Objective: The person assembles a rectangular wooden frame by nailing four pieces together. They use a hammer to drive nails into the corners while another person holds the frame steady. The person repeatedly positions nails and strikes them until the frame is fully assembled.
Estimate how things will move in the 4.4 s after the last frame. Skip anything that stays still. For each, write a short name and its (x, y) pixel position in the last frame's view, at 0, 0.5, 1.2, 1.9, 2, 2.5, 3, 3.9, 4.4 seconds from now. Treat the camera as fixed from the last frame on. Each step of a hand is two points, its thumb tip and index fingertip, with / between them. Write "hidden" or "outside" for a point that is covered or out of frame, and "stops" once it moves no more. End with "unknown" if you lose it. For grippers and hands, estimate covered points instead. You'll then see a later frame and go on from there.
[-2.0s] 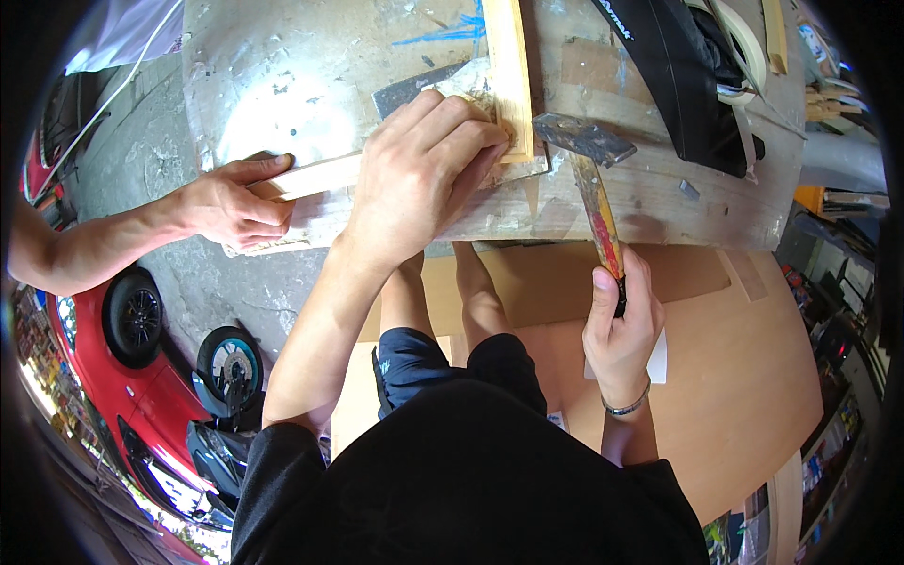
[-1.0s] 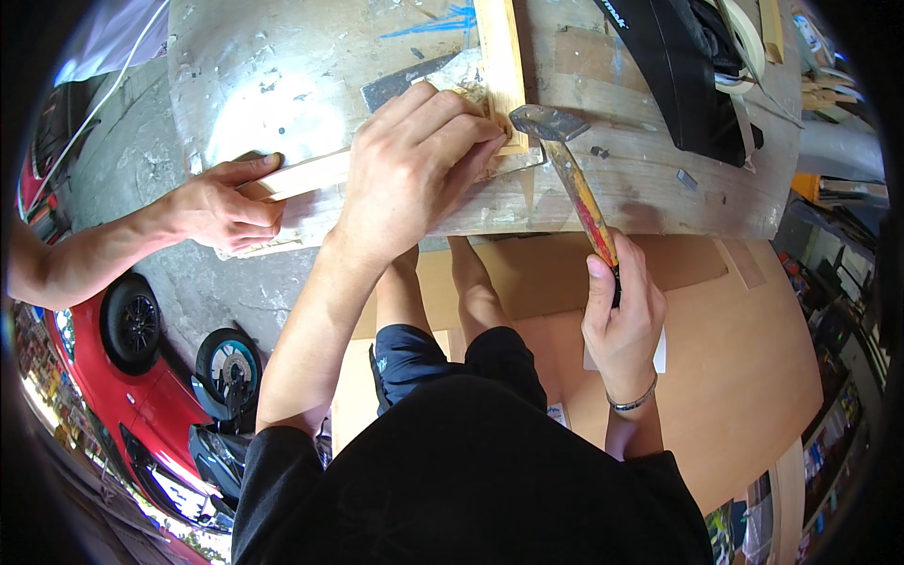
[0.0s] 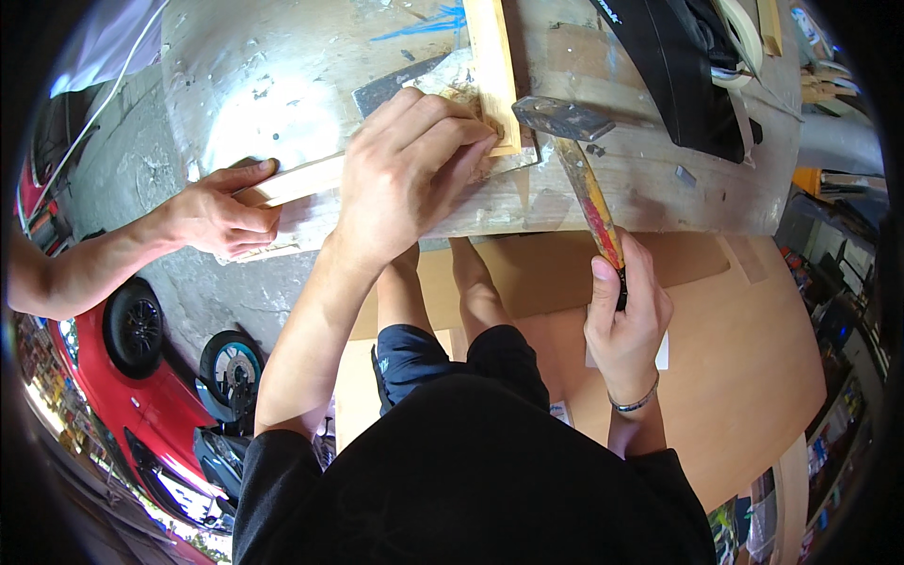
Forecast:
hammer with worn red and yellow handle: (582, 178) (582, 178) (587, 181) (554, 181) (554, 181) (553, 185) (619, 189) (631, 197) (634, 199)
left hand: (476, 147)/(481, 131) (477, 148)/(476, 134) (474, 152)/(476, 136) (439, 106)/(427, 100) (441, 103)/(432, 94) (455, 111)/(443, 110) (481, 145)/(479, 130) (477, 151)/(476, 134) (474, 150)/(476, 134)
right hand: (594, 260)/(611, 231) (596, 260)/(613, 228) (601, 263)/(619, 232) (586, 258)/(600, 231) (583, 255)/(595, 232) (572, 255)/(586, 231) (602, 271)/(615, 242) (614, 276)/(624, 244) (618, 276)/(627, 243)

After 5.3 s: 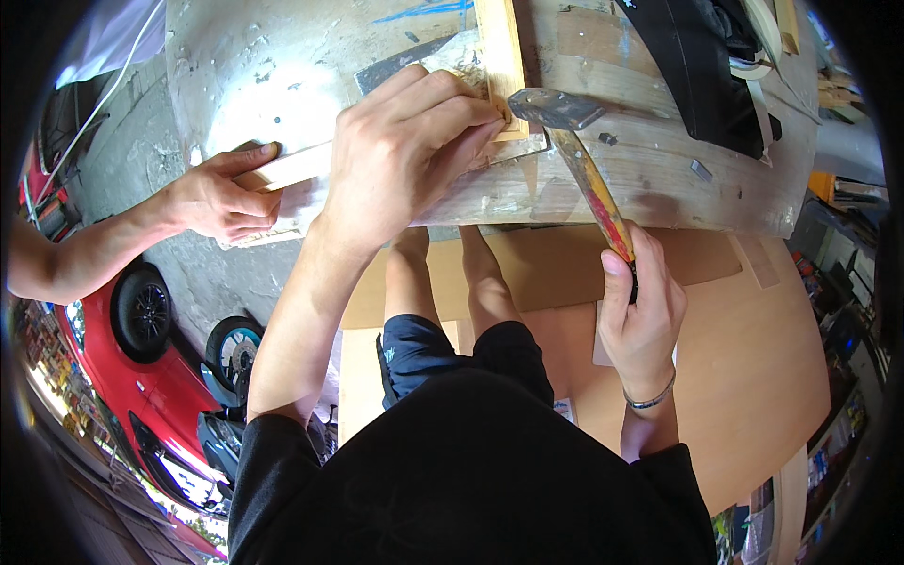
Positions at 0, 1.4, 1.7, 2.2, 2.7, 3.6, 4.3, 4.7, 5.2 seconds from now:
hammer with worn red and yellow handle: (585, 169) (615, 165) (603, 168) (615, 172) (618, 167) (677, 196) (687, 194) (707, 257) (664, 197)
left hand: (482, 131)/(487, 114) (487, 129)/(492, 108) (484, 128)/(488, 110) (483, 127)/(487, 109) (489, 127)/(493, 106) (478, 137)/(535, 75) (480, 134)/(541, 72) (481, 137)/(546, 76) (483, 137)/(546, 79)
right hand: (600, 254)/(621, 220) (620, 256)/(639, 226) (613, 257)/(632, 227) (618, 256)/(634, 225) (619, 255)/(639, 225) (654, 284)/(666, 243) (651, 282)/(668, 242) (630, 273)/(633, 248) (619, 263)/(632, 241)

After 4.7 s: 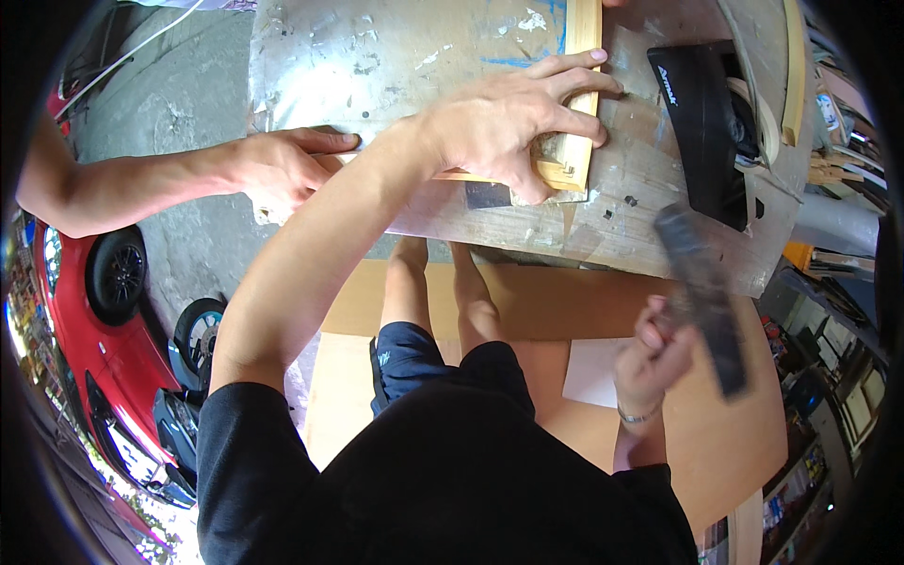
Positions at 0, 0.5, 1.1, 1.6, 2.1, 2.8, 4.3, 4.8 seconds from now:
hammer with worn red and yellow handle: (689, 302) (662, 252) (622, 235) (604, 224) (701, 311) (758, 254) (746, 263) (746, 263)
L-shaped wooden frame half: (578, 155) (575, 153) (575, 153) (576, 148) (575, 149) (561, 136) (191, 396) (291, 378)
left hand: (537, 180)/(601, 145) (539, 181)/(601, 148) (539, 179)/(604, 145) (537, 178)/(599, 143) (517, 197)/(562, 169) (482, 184)/(481, 153) (221, 429)/(254, 411) (230, 324)/(267, 324)
right hand: (633, 306)/(637, 288) (626, 297)/(638, 282) (620, 289)/(629, 275) (609, 277)/(617, 268) (654, 333)/(652, 322) (710, 248)/(726, 244) (336, 451)/(352, 409) (393, 416)/(428, 373)

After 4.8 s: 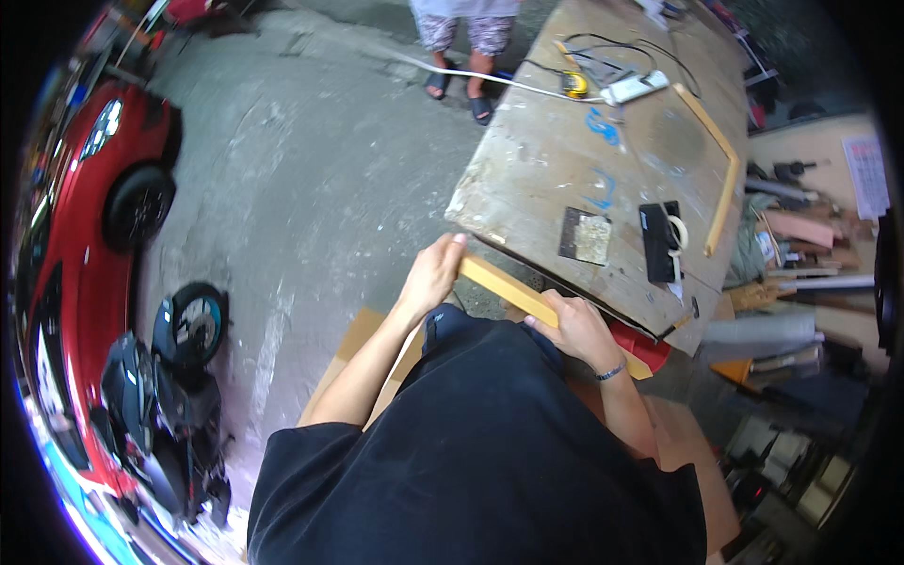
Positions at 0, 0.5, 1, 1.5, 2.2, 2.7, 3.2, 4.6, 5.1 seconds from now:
L-shaped wooden frame half: (494, 278) (530, 273) (307, 258) (268, 232) (454, 131) (394, 155) (343, 320) (672, 152) (674, 156)
L-shaped wooden frame half: (733, 172) (733, 172) (733, 172) (723, 165) (776, 298) (774, 284) (750, 187) (748, 184) (739, 212)
left hand: (461, 244)/(453, 265) (496, 242)/(497, 239) (224, 276)/(242, 268) (247, 285)/(284, 277) (409, 129)/(424, 152) (367, 174)/(388, 180) (401, 395)/(428, 364) (692, 239)/(702, 229) (695, 240)/(704, 235)
right hand: (528, 321)/(547, 303) (567, 340)/(577, 313) (730, 221)/(732, 227) (702, 209)/(703, 215) (693, 354)/(688, 356) (715, 332)/(709, 338) (722, 220)/(717, 228) (710, 220)/(716, 216) (677, 290)/(675, 285)

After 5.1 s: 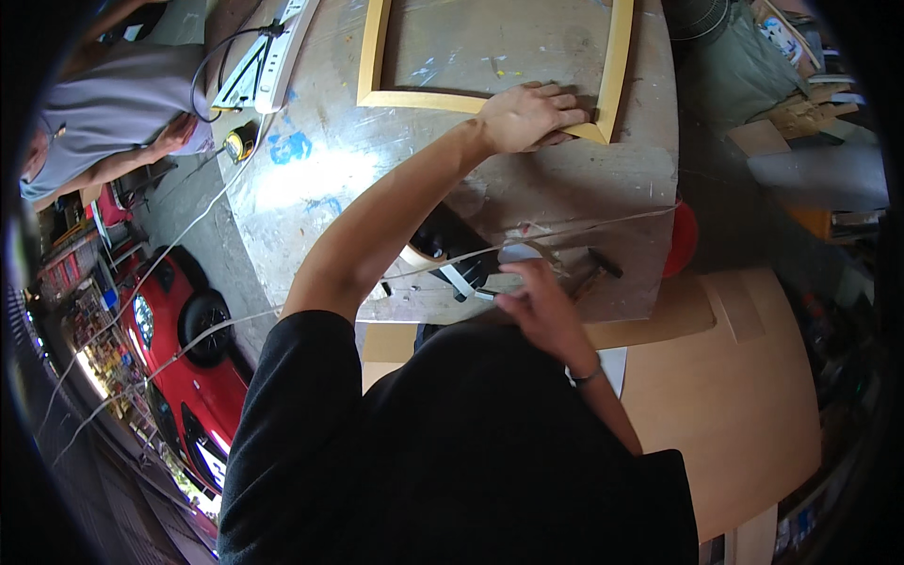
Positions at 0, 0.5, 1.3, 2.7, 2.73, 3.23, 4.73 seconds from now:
L-shaped wooden frame half: (369, 85) (363, 93) (407, 93) (442, 90) (441, 91) (436, 88) (438, 84)
L-shaped wooden frame half: (620, 35) (620, 35) (624, 64) (626, 58) stops
short strip of masking tape: hidden (454, 278) (624, 102) (642, 115) (642, 115) (648, 120) (634, 122)
left hand: (567, 138)/(585, 116) (523, 112)/(518, 84) (580, 148)/(616, 100) (584, 143)/(636, 109) (585, 145)/(636, 110) (572, 139)/(635, 112) (585, 149)/(617, 100)
right hand: (503, 293)/(510, 275) (460, 293)/(466, 289) (600, 157)/(634, 99) (607, 149)/(647, 109) (607, 149)/(647, 108) (613, 150)/(644, 115) (620, 146)/(638, 118)

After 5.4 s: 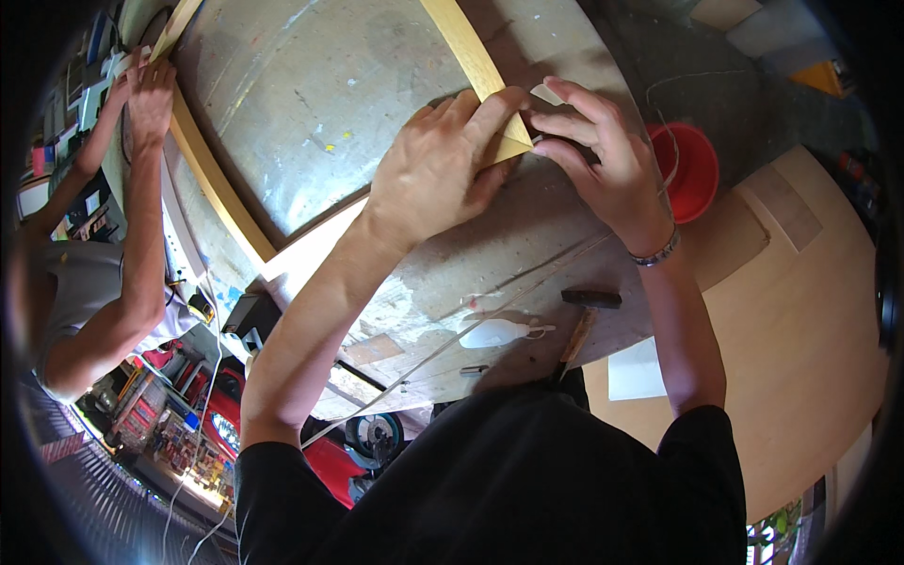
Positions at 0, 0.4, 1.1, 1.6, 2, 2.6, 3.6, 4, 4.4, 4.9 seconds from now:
L-shaped wooden frame half: (458, 31) (460, 34) (456, 34) (472, 53) (479, 61) (475, 59) (445, 26) (438, 17) (435, 10) (449, 20)
short strip of masking tape: (547, 93) (551, 94) (563, 167) (536, 143) (523, 153) (547, 135) (530, 128) (539, 130) (541, 131) (533, 143)
left hand: (501, 162)/(515, 98) (500, 163)/(517, 99) (490, 165)/(523, 91) (490, 163)/(525, 89) (495, 163)/(523, 89) (513, 153)/(519, 93) (492, 171)/(513, 98) (497, 177)/(511, 107) (495, 159)/(484, 97) (517, 99)/(505, 111)
right hand: (543, 143)/(549, 92) (543, 143)/(552, 91) (587, 159)/(576, 146) (548, 168)/(556, 166) (528, 158)/(550, 159) (571, 129)/(577, 126) (563, 122)/(550, 115) (560, 119)/(561, 100) (523, 149)/(520, 145) (533, 148)/(520, 139)

